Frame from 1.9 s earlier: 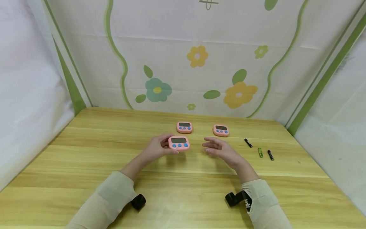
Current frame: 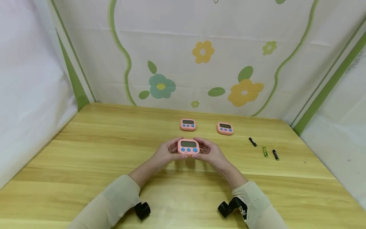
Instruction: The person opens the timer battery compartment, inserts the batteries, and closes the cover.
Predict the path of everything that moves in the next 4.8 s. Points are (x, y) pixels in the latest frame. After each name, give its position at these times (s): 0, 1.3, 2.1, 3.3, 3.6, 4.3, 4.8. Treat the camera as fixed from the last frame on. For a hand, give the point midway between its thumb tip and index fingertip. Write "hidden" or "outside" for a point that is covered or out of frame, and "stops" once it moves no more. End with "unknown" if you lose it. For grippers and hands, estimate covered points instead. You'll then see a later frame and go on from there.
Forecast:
pink digital timer: (188, 147) (188, 145) (188, 149) (189, 157) stops

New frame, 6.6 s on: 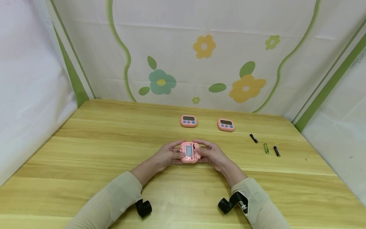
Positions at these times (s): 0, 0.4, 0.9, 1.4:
pink battery cover: (197, 151) (199, 151) (199, 150) (209, 144)
right hand: (194, 146) (199, 145) (201, 144) (214, 140)

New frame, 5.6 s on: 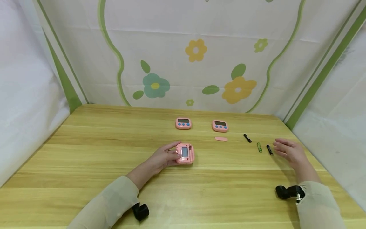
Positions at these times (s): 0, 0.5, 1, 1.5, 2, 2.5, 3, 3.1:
black and blue battery: (269, 149) (269, 149) (269, 150) (268, 149) (268, 148) (269, 148) (265, 139) (262, 137)
right hand: (279, 142) (276, 149) (272, 150) (272, 150) (273, 152) (274, 151) (269, 142) (266, 139)

